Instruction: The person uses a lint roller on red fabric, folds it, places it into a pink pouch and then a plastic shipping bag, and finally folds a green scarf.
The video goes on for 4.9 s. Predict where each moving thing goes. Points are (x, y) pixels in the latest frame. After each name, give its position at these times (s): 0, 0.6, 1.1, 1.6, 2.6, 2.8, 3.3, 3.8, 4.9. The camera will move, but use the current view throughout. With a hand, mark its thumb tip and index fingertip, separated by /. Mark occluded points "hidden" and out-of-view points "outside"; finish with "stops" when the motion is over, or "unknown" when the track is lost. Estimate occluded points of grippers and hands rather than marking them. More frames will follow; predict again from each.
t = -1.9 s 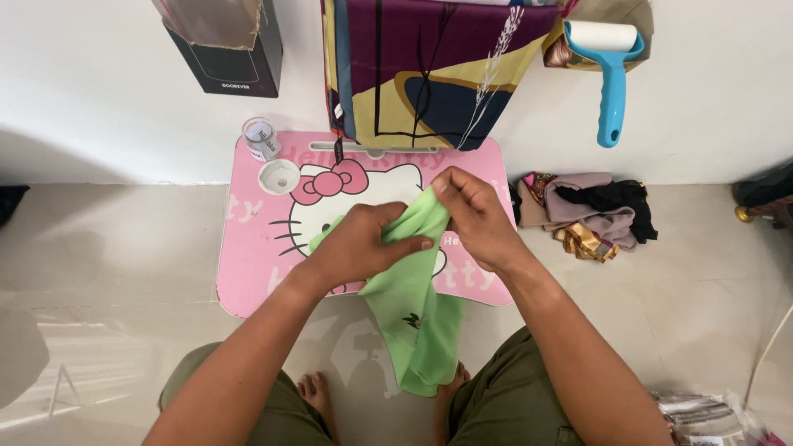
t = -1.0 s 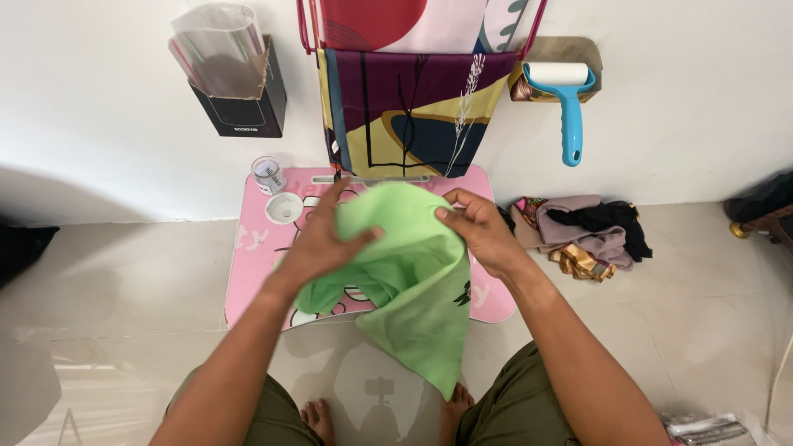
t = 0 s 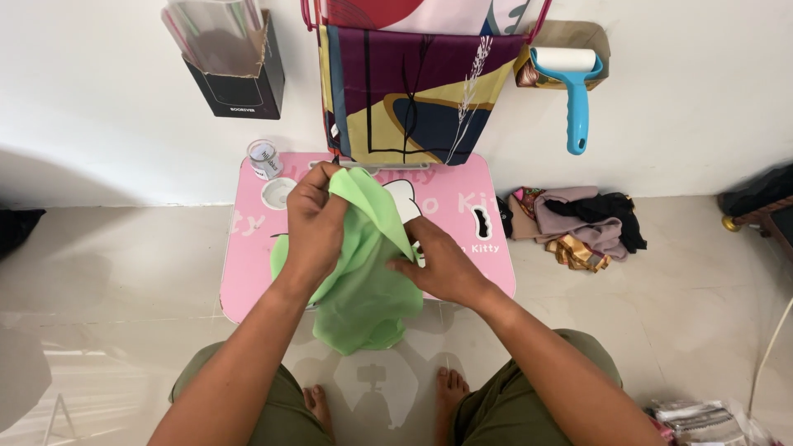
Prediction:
light green scarf: (362, 263) (419, 234) (430, 288) (396, 263) (404, 300) (407, 293) (411, 293) (426, 262) (370, 272)
left hand: (350, 171)/(351, 185) (303, 202)/(299, 194) (412, 250)/(423, 232) (326, 191)/(334, 176) (416, 237)/(403, 245) (419, 254)/(409, 252) (421, 247)/(417, 246) (370, 231)/(373, 235) (280, 175)/(288, 173)
right hand: (395, 267)/(401, 241) (557, 155)/(550, 170) (406, 268)/(410, 226) (459, 296)/(458, 291) (408, 253)/(414, 249) (438, 223)/(439, 228) (429, 243)/(427, 203) (498, 188)/(502, 171) (433, 231)/(435, 229)

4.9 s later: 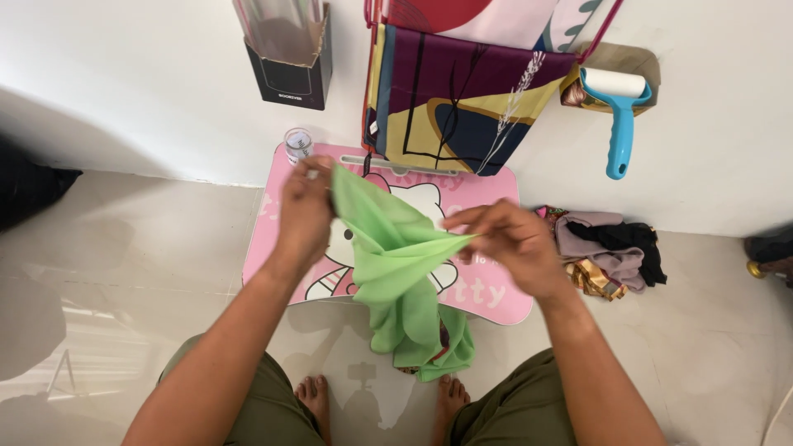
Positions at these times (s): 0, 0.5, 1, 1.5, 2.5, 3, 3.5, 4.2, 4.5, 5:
light green scarf: (403, 270) (403, 277) (420, 270) (422, 259) (398, 293) (410, 287) (424, 278) (423, 294) stops
left hand: (326, 164)/(332, 163) (355, 193)/(355, 198) (383, 237)/(386, 230) (357, 181)/(359, 169) (393, 231)/(393, 233) (428, 238)/(423, 229) (402, 248)/(413, 237) (417, 252)/(430, 249) (419, 248)/(424, 244) (424, 252)/(432, 242)
right hand: (473, 238)/(475, 236) (499, 224)/(511, 207) (511, 196)/(510, 194) (513, 195)/(532, 164) (413, 210)/(400, 204) (448, 207)/(438, 197) (477, 207)/(472, 200) (473, 264)/(468, 226) (450, 247)/(444, 238) (443, 254)/(441, 248)

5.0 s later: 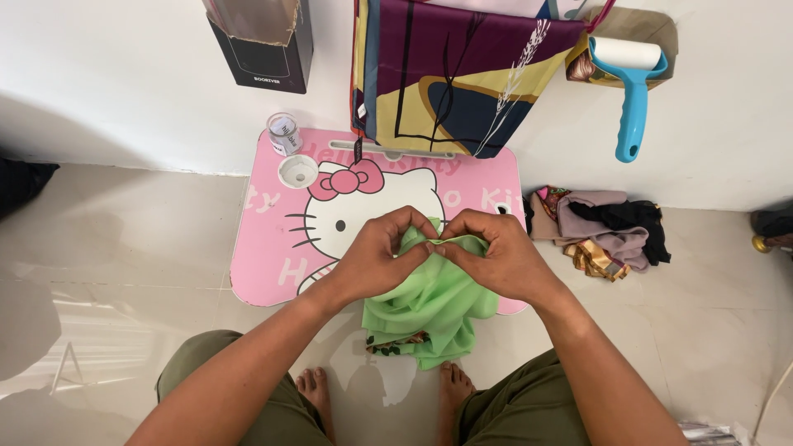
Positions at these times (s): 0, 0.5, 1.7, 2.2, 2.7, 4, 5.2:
light green scarf: (426, 297) (433, 294) (437, 291) (443, 296) (443, 300) (456, 312) (393, 312)
left hand: (423, 249)/(431, 238) (408, 220)/(429, 208) (429, 244)/(439, 243) (444, 238)/(450, 243) (443, 246)/(440, 252) (379, 310)/(344, 298) (407, 291)/(373, 287)
right hand: (443, 251)/(441, 245) (447, 229)/(441, 225) (451, 231)/(454, 221) (452, 232)/(452, 223) (447, 240)/(451, 232) (665, 257)/(674, 242) (409, 277)/(396, 235)

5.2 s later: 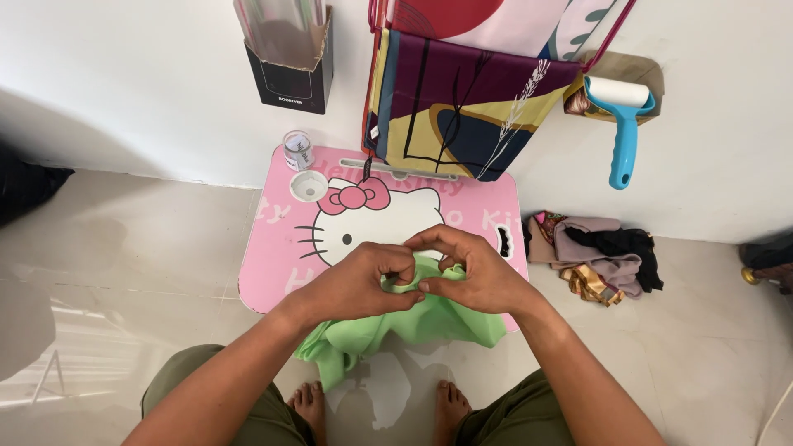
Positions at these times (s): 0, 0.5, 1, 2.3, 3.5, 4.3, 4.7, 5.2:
light green scarf: (403, 320) (424, 307) (478, 275) (410, 300) (389, 263) (402, 282) (399, 310) (408, 290)
left hand: (417, 300)/(386, 294) (420, 302)/(388, 302) (384, 286)/(363, 290) (392, 253)/(413, 249) (363, 198)/(382, 157) (353, 228)/(388, 203) (402, 269)/(428, 262) (376, 261)/(386, 249)
right hand: (420, 287)/(409, 246) (461, 265)/(466, 256) (615, 187)/(624, 186) (420, 250)/(414, 238) (428, 347)/(443, 335) (455, 238)/(449, 237) (399, 303)/(410, 208) (444, 246)/(441, 232)

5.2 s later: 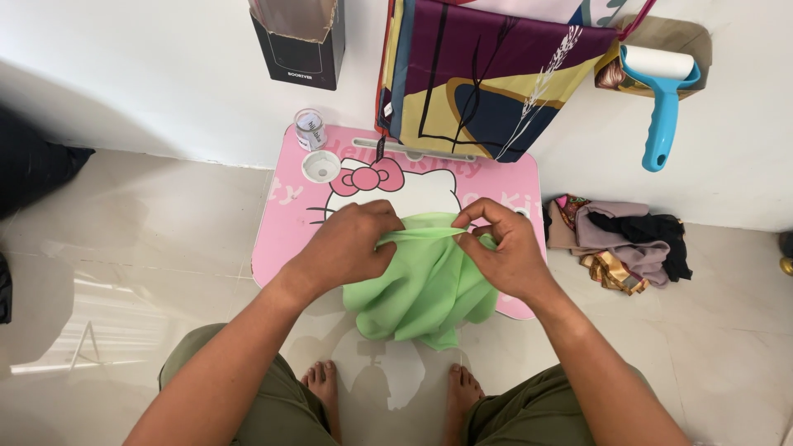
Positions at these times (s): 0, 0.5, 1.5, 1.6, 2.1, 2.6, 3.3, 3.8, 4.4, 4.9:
light green scarf: (419, 279) (427, 277) (409, 302) (416, 298) (419, 272) (418, 279) (422, 298) (423, 300) (428, 295) (430, 296)
left hand: (386, 248)/(397, 236) (386, 240)/(391, 242) (406, 267)/(387, 274) (402, 275)/(392, 276) (374, 213)/(386, 208) (390, 214)/(394, 196) (424, 251)/(437, 226) (431, 245)/(441, 231) (446, 252)/(439, 227) (442, 250)/(442, 229)
right hand: (457, 233)/(454, 218) (468, 234)/(467, 225) (440, 254)/(437, 242) (454, 242)/(452, 229) (479, 229)/(479, 217) (472, 235)/(476, 222) (443, 250)/(444, 237) (443, 242)/(449, 231) stops

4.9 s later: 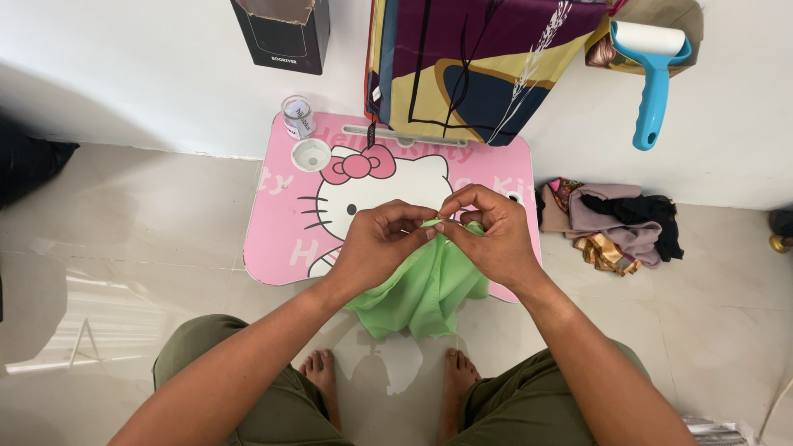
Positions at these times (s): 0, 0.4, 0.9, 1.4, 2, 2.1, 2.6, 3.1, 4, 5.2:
left hand: (432, 236)/(432, 215) (404, 220)/(412, 211) (431, 266)/(446, 244) (428, 246)/(429, 239) (428, 245)/(430, 235) (428, 244)/(430, 236) (430, 258)/(430, 245) (414, 260)/(414, 250) (412, 246)/(420, 238) (421, 248)/(425, 239)
right hand: (436, 226)/(442, 211) (467, 229)/(457, 194) (453, 252)/(430, 228) (458, 235)/(464, 220) (464, 224)/(453, 226) (460, 230)/(449, 229) (444, 240)/(448, 228) (466, 235)/(465, 229) (487, 216)/(487, 214) (439, 252)/(445, 244)

